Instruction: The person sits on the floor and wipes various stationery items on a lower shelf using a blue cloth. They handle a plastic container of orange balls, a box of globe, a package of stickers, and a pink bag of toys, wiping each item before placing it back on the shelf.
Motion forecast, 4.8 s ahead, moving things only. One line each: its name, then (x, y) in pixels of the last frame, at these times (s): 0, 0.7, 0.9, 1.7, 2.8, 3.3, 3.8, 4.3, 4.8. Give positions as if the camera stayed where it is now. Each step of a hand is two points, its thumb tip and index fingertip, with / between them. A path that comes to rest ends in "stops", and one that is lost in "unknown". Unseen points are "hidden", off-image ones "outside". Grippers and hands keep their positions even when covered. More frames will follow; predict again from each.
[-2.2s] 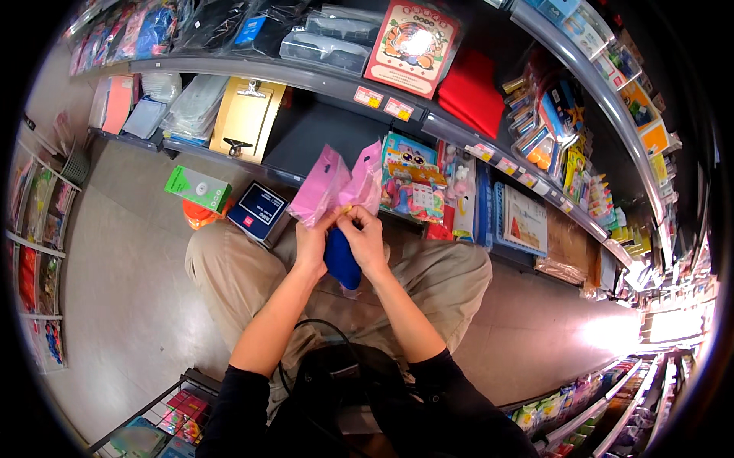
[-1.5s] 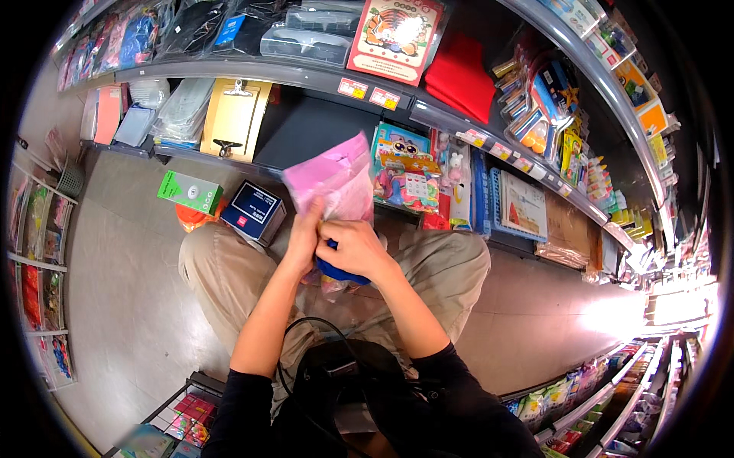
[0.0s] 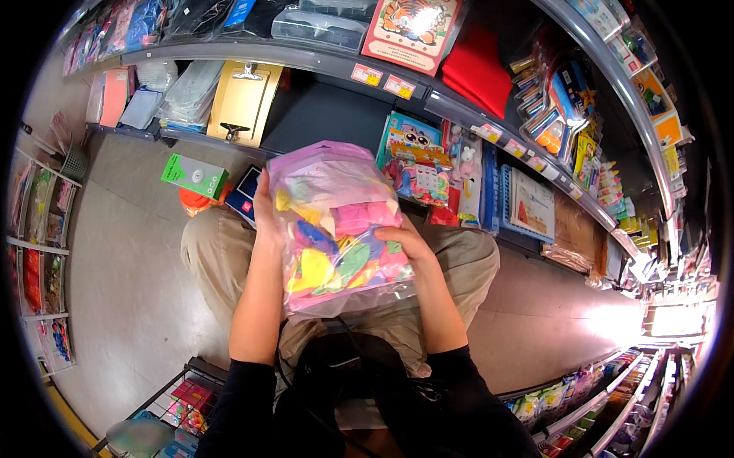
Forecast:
pink bags of balloons: (338, 229) (361, 181) (334, 161) (324, 183) (320, 219) (360, 205) (325, 194) (340, 220) (334, 218)
blue cloth: hidden (448, 192) (427, 180) (385, 188) (383, 264) (386, 271) (383, 255) (403, 221) (401, 242)
left hand: (264, 170)/(295, 166) (330, 200)/(338, 198) (330, 200)/(336, 195) (301, 184)/(326, 170) (308, 212)/(307, 217) (299, 200)/(291, 198) (311, 221)/(309, 201) (316, 238)/(305, 197) (285, 196)/(286, 188)
right hand: (374, 233)/(368, 208) (461, 167)/(465, 160) (435, 181)/(438, 157) (362, 200)/(368, 177) (390, 210)/(363, 221) (369, 248)/(362, 229) (363, 233)/(368, 207) (399, 197)/(393, 185) (396, 212)/(387, 196)

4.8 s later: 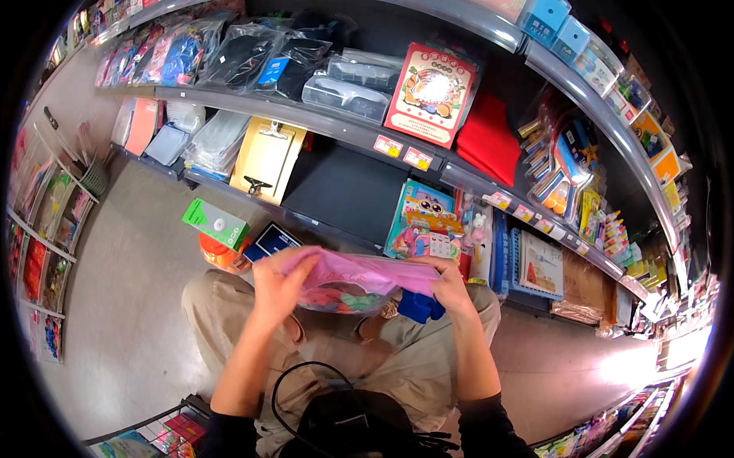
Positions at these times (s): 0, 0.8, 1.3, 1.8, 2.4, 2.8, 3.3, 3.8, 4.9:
pink bags of balloons: (356, 282) (329, 273) (315, 191) (306, 199) (298, 198) (306, 206) (277, 184) (334, 162) (329, 149)
blue cloth: (420, 306) (399, 302) (378, 215) (331, 160) (376, 168) (315, 179) (310, 198) stops
left hand: (311, 258)/(312, 250) (320, 254)/(324, 244) (312, 188)/(324, 179) (312, 241)/(321, 236) (316, 233)/(324, 222) (323, 239)/(331, 225) (338, 206)/(344, 194) (377, 129)/(381, 126) (390, 222)/(385, 223)
right hand: (413, 279)/(405, 264) (378, 301)/(387, 275) (379, 207)/(383, 208) (335, 163)/(339, 156) (379, 171)/(384, 165) (304, 190)/(301, 183) (396, 237)/(386, 228) (405, 173)/(402, 175) (445, 212)/(454, 206)

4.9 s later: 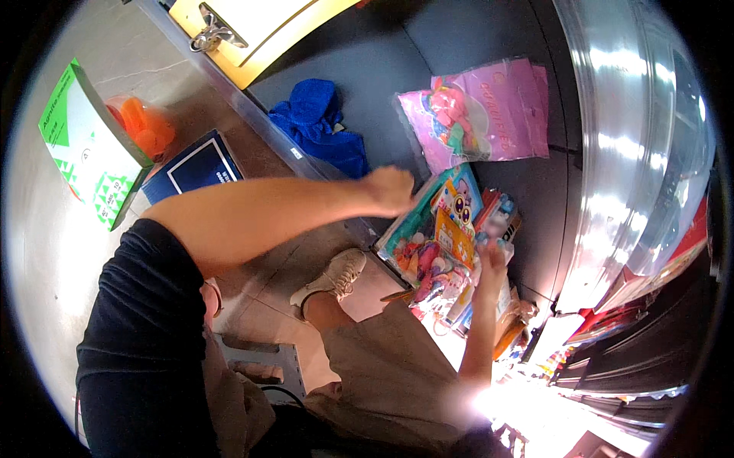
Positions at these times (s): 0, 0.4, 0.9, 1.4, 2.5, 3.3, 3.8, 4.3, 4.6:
pink bags of balloons: (479, 118) (479, 118) (479, 118) (479, 118) (479, 118) (437, 53) outside outside (447, 2)
colorful packets with orange headers: (436, 259) (442, 254) (448, 250) (448, 219) (434, 156) (393, 151) (360, 93) (365, 81) (379, 87)
left hand: (410, 206)/(399, 194) (433, 282)/(411, 240) (442, 271)/(416, 246) (436, 243)/(417, 202) (419, 143)/(421, 115) (382, 152)/(403, 130) (361, 76)/(371, 49) (374, 55)/(387, 31) (397, 54)/(418, 28)
right hand: (480, 243)/(488, 234) (460, 265)/(463, 263) (469, 264)/(459, 258) (475, 241)/(463, 232) (452, 189)/(448, 171) (480, 101)/(451, 80) (456, 97)/(425, 77) (437, 50)/(414, 39) (452, 69)/(431, 59)

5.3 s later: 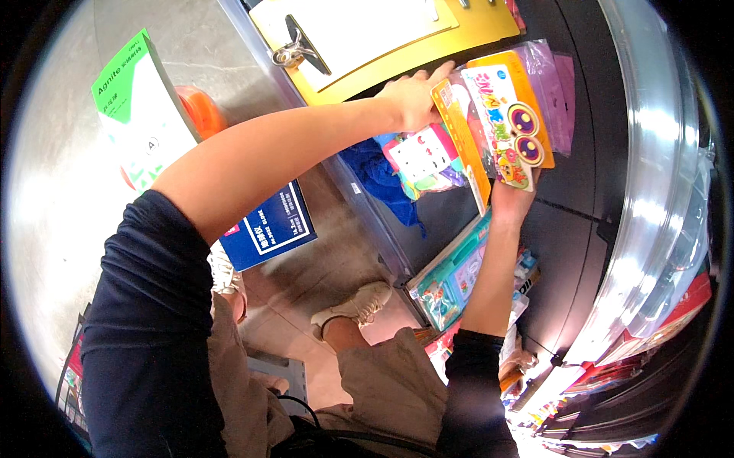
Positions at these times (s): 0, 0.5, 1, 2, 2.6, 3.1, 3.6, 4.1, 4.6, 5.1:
blue cloth: (378, 177) (378, 177) (378, 177) (405, 206) (400, 257) (469, 296) stops
colorful packets with orange headers: (464, 137) (464, 124) (468, 121) (460, 111) (460, 131) stops
plastic jar of orange balls: (198, 114) (198, 114) (198, 114) (198, 114) (198, 114) (198, 114) (198, 114) (207, 107) (130, 104) (456, 257)
green and white Agnite box: (143, 117) (143, 117) (143, 117) (143, 117) (143, 117) (143, 117) (143, 117) (254, 201) (260, 222) (256, 237)
left hand: (442, 116)/(447, 63) (442, 138)/(432, 85) (427, 131)/(423, 87) (451, 163)/(478, 121) (191, 221)/(186, 175) (150, 203)/(140, 179) (167, 166)/(122, 131) (190, 160)/(162, 82) unknown
right hand: (534, 160)/(528, 142) (530, 167)/(510, 153) (413, 206)/(418, 192) (391, 215)/(406, 192) (400, 262)/(407, 245) (468, 288)/(484, 275) (211, 224)/(254, 129) (247, 254)/(302, 217) (251, 269)/(314, 221) (443, 326)/(509, 273)

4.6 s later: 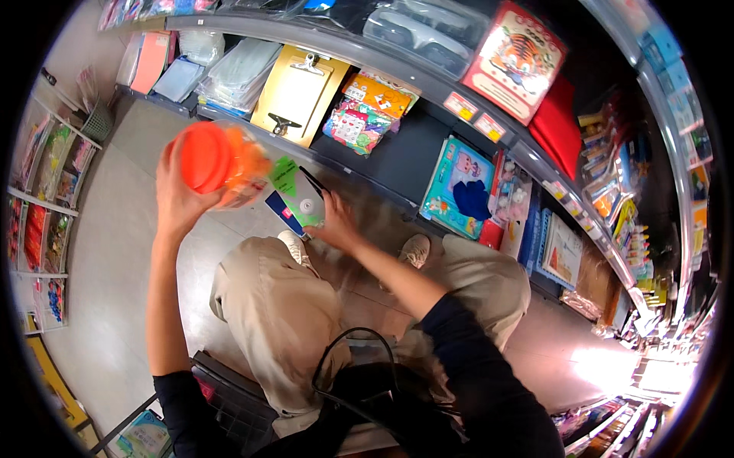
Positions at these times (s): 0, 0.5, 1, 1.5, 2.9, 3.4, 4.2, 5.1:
plastic jar of orange balls: (220, 164) (402, 158) (412, 149) (419, 145) stops
green and white Agnite box: (297, 192) (297, 197) (297, 197) (297, 198) (329, 177) (445, 200) (445, 284) (495, 202)
navy blue globe box: (284, 213) (284, 213) (284, 213) (284, 213) (322, 214) (400, 255) (412, 302) (435, 244)
left hand: (219, 186)/(185, 132) (411, 178)/(416, 117) (411, 161)/(412, 128) (294, 227)/(269, 197) (294, 202)/(305, 204) (337, 245)/(336, 202) (396, 277)/(385, 250) (387, 233)/(395, 241)
right hand: (305, 229)/(325, 187) (412, 188)/(437, 143) (426, 167)/(436, 156) (321, 217)/(335, 217) (341, 196)/(354, 185) (476, 239)/(456, 204) (494, 319)/(491, 252) (488, 212)/(500, 209)

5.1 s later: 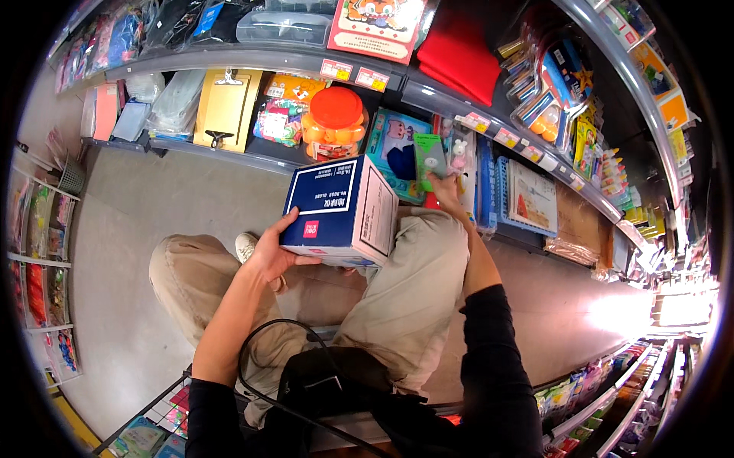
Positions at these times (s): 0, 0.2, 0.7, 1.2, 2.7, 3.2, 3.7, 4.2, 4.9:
plastic jar of orange balls: (335, 124) (335, 124) (335, 124) (335, 124) (320, 119) (324, 119) (327, 123) stops
green and white Agnite box: (430, 160) (411, 171) (411, 171) (411, 171) (411, 171) (409, 149) (387, 118) hidden hidden
navy blue globe box: (341, 211) (340, 214) (389, 155) (392, 124) (315, 92) (319, 90) (319, 90) hidden hidden
left hand: (290, 210)/(310, 219) (303, 203)/(318, 214) (383, 152)/(367, 143) (365, 122)/(349, 95) (349, 129)/(348, 106) (336, 136)/(342, 106) (318, 133)/(329, 112) stops
right hand: (423, 172)/(439, 166) (414, 168)/(407, 180) (431, 150)/(425, 149) (446, 117)/(436, 114) (359, 90)/(369, 86) (405, 170)/(429, 151) (394, 144)/(411, 123) (358, 91)/(369, 81) (391, 179)/(393, 167)

